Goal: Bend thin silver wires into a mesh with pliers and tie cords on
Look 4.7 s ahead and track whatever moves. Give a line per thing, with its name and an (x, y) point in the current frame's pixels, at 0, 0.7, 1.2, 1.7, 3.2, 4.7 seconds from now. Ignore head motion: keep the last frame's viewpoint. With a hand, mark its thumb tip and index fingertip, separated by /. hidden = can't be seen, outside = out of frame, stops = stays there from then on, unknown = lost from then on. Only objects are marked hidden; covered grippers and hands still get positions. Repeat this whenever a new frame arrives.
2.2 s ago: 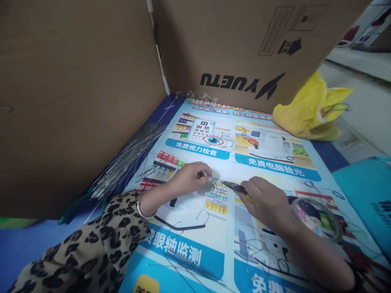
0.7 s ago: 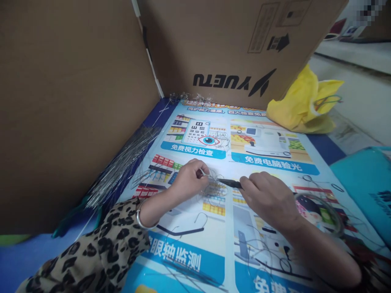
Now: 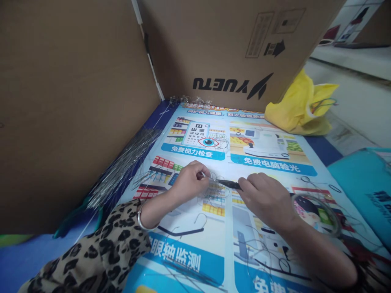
silver wire mesh piece: (213, 186) (215, 188) (214, 189) (213, 190) (212, 193) (212, 195)
left hand: (203, 179)/(209, 178) (207, 181)/(212, 184) (207, 181)/(213, 182) (207, 181)/(211, 183) (208, 186)/(210, 190) (210, 186)/(211, 192)
right hand: (241, 185)/(246, 190) (234, 187)/(238, 185) (231, 191)/(234, 190) (232, 191)/(235, 189) (234, 191)/(232, 189) (229, 194)/(230, 194)

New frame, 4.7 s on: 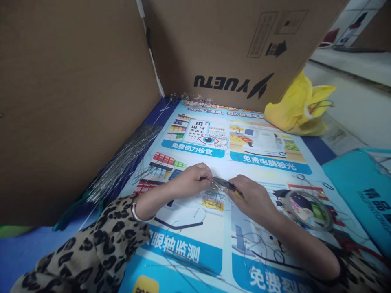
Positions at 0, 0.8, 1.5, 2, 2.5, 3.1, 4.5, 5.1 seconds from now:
needle-nose pliers with yellow and black handles: (230, 186) (228, 183) (230, 179) (232, 184) (229, 185) (230, 179) (245, 159) (230, 166)
silver wire mesh piece: (212, 190) (212, 189) (212, 185) (213, 189) (212, 190) (212, 185) (214, 169) (215, 169)
left hand: (210, 182)/(211, 187) (205, 179)/(209, 185) (207, 176)/(210, 181) (206, 180)/(209, 185) (206, 181)/(209, 187) (208, 177)/(209, 181) (206, 163)/(209, 168) (205, 163)/(209, 167)
right hand: (228, 190)/(229, 190) (243, 184)/(236, 182) (240, 181)/(232, 173) (232, 187)/(227, 185) (241, 185)/(233, 180) (243, 183)/(234, 175) (244, 165)/(240, 157) (238, 167)/(234, 162)

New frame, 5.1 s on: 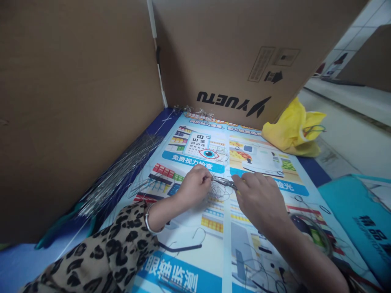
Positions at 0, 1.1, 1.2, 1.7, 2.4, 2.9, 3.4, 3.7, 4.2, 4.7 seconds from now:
needle-nose pliers with yellow and black handles: (231, 184) (230, 183) (230, 183) (229, 184) (228, 186) (229, 189) (235, 190) stops
silver wire mesh piece: (216, 187) (216, 188) (216, 188) (215, 190) (215, 192) (215, 194) (216, 193) (217, 195) stops
left hand: (207, 179)/(211, 184) (207, 179)/(211, 186) (207, 179)/(211, 186) (208, 181)/(211, 187) (208, 183)/(214, 189) (209, 184)/(215, 191) (210, 185)/(214, 189) (210, 186)/(214, 189) (211, 186)/(215, 191) (209, 188)/(212, 194)
right hand: (239, 186)/(234, 180) (239, 184)/(234, 176) (239, 185)/(234, 177) (240, 186)/(232, 179) (238, 187)/(233, 182) (241, 187)/(236, 186) (239, 191)/(235, 190) (238, 194)/(234, 194) (235, 197)/(234, 199) (239, 193)/(234, 189)

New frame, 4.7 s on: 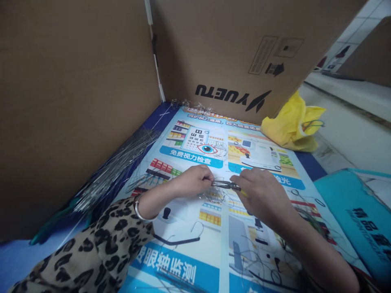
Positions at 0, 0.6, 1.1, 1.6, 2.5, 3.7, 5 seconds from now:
needle-nose pliers with yellow and black handles: (232, 186) (234, 189) (233, 188) (232, 189) (229, 187) (234, 195) (229, 193)
silver wire mesh piece: (213, 191) (214, 192) (213, 192) (213, 192) (213, 196) (214, 198) (212, 203)
left hand: (207, 182)/(211, 188) (209, 185)/(211, 188) (209, 184)/(211, 187) (209, 185)/(211, 189) (210, 189)/(212, 193) (209, 189)/(212, 193) (210, 199)/(209, 200)
right hand: (237, 187)/(232, 183) (236, 192)/(233, 191) (233, 191)/(234, 195) (233, 193)/(231, 192) (240, 187)/(232, 183) (236, 200)/(231, 199) (238, 193)/(227, 188)

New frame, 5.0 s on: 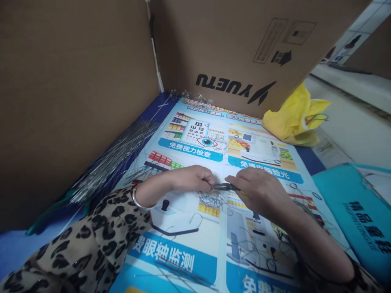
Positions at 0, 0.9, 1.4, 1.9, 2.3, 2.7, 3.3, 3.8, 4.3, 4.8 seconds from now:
silver wire mesh piece: (211, 195) (210, 193) (210, 189) (213, 184) (213, 185) (211, 187) (210, 187) (210, 186) (208, 189) (209, 191)
left hand: (210, 191)/(208, 192) (209, 189)/(212, 185) (212, 188)/(215, 182) (214, 176)/(217, 174) (215, 178)/(214, 179) (212, 182)/(213, 183) (210, 182)/(210, 183) stops
right hand: (237, 186)/(227, 181) (231, 194)/(227, 195) (228, 192)/(223, 192) (228, 187)/(224, 189) (228, 187)/(223, 186) (227, 189)/(221, 186) (224, 192)/(227, 198) (222, 192)/(226, 200) (226, 192)/(224, 192) (227, 191)/(225, 190)

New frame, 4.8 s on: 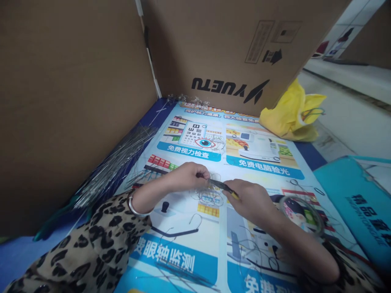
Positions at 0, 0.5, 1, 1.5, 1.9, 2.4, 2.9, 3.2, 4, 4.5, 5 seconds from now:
left hand: (207, 184)/(207, 185) (209, 184)/(210, 183) (208, 185)/(209, 186) (207, 186)/(208, 187) (207, 186)/(209, 188) (205, 184)/(208, 186) (207, 185)/(209, 186) (206, 185)/(209, 186) (214, 190)/(212, 181) (216, 175)/(214, 178) (210, 169)/(208, 173)
right hand: (226, 191)/(224, 190) (228, 191)/(228, 194) (227, 194)/(226, 193) (235, 190)/(228, 186) (238, 186)/(231, 184) (229, 192)/(227, 191) (227, 193)/(225, 192) (227, 192)/(227, 192) (227, 188)/(227, 194) (225, 193)/(224, 198) (229, 189)/(224, 181)

